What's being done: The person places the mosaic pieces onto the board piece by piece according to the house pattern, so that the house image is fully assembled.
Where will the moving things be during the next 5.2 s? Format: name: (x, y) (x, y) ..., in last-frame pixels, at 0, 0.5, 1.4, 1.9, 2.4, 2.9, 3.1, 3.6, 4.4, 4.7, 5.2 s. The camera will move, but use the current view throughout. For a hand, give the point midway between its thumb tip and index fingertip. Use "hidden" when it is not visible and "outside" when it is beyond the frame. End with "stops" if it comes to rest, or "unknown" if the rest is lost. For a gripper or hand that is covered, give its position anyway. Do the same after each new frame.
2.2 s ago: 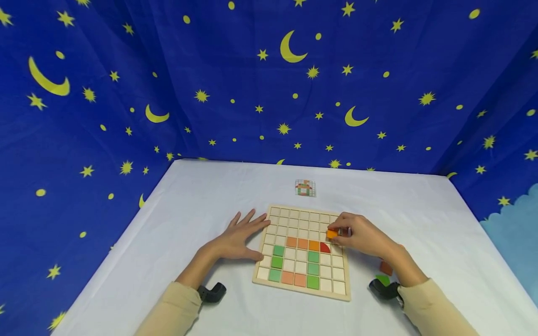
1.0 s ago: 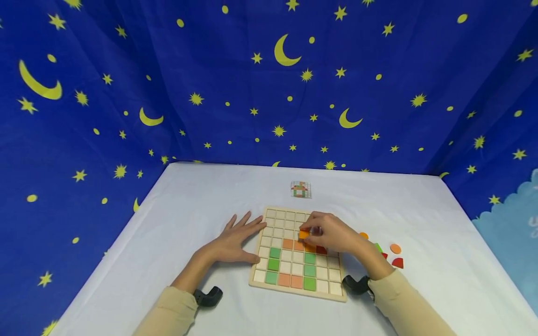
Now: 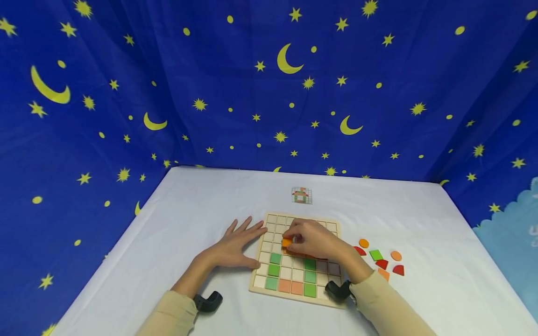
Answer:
red quarter-circle tile: (360, 250) (360, 250) (360, 250) (360, 250) (360, 250) (360, 250) (360, 250) (360, 248) (353, 246) (341, 243) (331, 242)
right hand: (283, 244) (274, 248) (281, 248) (301, 246) (327, 245) (345, 247) (347, 248) (349, 249) (347, 249) (337, 246) (325, 244)

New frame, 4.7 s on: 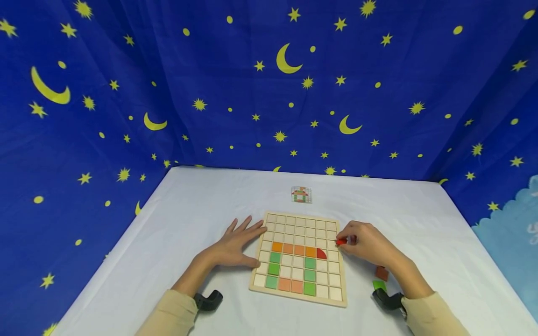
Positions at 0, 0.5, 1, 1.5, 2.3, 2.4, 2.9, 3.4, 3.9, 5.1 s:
red quarter-circle tile: (340, 242) (330, 240) (319, 240) (308, 240) (289, 239) (286, 239) (273, 241) (264, 243) stops
right hand: (336, 245) (325, 243) (314, 243) (302, 243) (284, 243) (282, 243) (267, 244) (259, 248) (263, 249) (314, 238)

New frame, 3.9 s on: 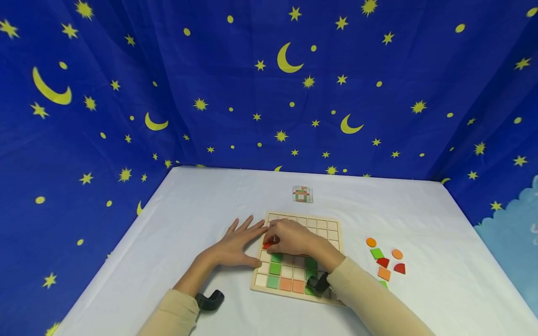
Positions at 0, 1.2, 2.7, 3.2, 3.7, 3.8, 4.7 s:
green square tile: (377, 253) hidden (382, 255) (387, 257) (385, 254) (380, 252) (337, 241)
right hand: (264, 249) (315, 238) (379, 253) (385, 257) (380, 255) (376, 253) (335, 241)

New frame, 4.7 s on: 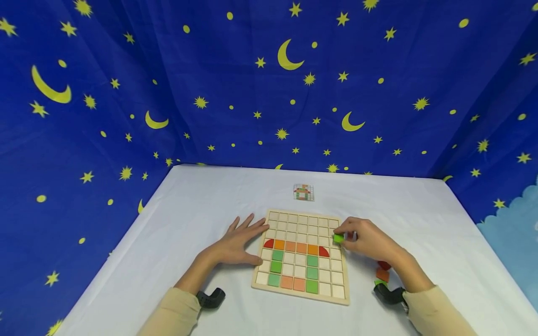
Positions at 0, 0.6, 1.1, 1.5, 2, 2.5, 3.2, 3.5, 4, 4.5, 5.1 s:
green square tile: (338, 239) (322, 235) (310, 232) (301, 233) (291, 236) stops
green square tile: (380, 283) (380, 283) (380, 283) (380, 283) (380, 283) (380, 283) (380, 283) (380, 283) (380, 283) (381, 286) (370, 271)
right hand: (336, 239) (318, 235) (306, 232) (296, 235) (288, 237) (290, 235) (319, 244) (337, 254) (362, 269) (366, 271) (362, 267)

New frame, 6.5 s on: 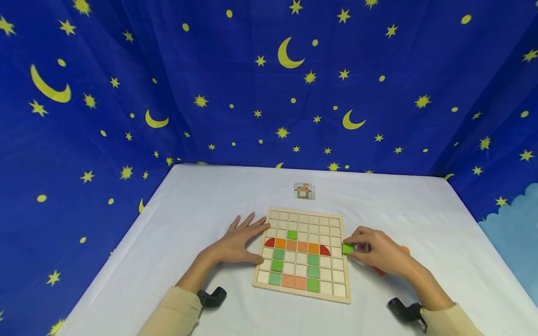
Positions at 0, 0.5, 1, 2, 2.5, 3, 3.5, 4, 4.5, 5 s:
green square tile: (348, 248) (332, 240) (318, 236) (302, 235) stops
red quarter-circle tile: (387, 259) (387, 259) (387, 259) (387, 259) (387, 259) (387, 259) (387, 259) (393, 267) (387, 256) (367, 254)
right hand: (345, 251) (328, 242) (314, 237) (299, 237) (320, 234) (344, 244) (369, 257) (387, 268) (384, 257) (364, 253)

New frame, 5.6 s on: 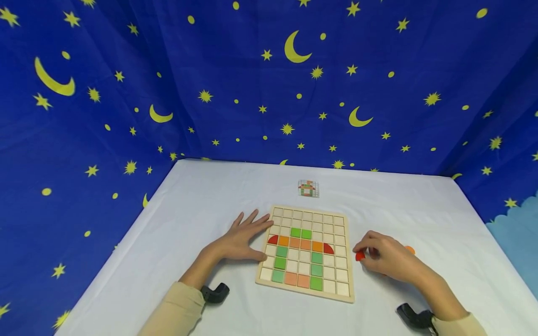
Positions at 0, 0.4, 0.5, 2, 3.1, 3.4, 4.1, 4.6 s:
red quarter-circle tile: (360, 256) (356, 251) (353, 249) (317, 234) (289, 232) stops
right hand: (356, 257) (353, 253) (350, 251) (313, 236) (286, 234) (279, 233) (282, 234) (296, 233)

